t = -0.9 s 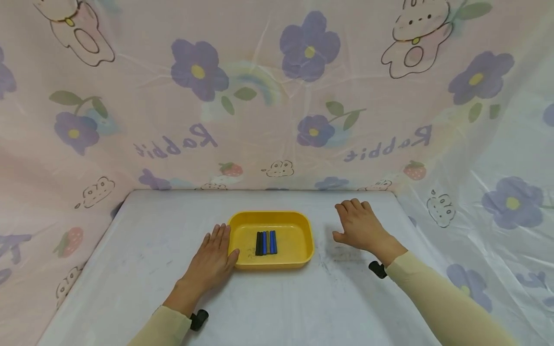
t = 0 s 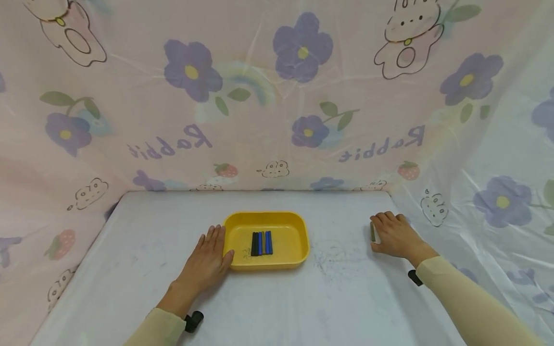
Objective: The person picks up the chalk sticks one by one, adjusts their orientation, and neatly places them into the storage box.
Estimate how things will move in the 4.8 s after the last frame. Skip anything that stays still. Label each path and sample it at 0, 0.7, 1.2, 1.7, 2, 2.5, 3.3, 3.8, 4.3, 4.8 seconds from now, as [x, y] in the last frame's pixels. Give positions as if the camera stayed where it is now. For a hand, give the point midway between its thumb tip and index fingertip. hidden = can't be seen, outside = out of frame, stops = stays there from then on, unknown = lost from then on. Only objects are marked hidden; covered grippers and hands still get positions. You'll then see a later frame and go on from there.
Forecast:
olive green chalk stick: [372, 232] [372, 232] [372, 232] [372, 230] [372, 230] [368, 226] [346, 222] [328, 220] [305, 221] [284, 233]
right hand: [376, 232] [378, 232] [378, 231] [376, 233] [376, 233] [372, 228] [351, 225] [334, 223] [309, 223] [288, 233]

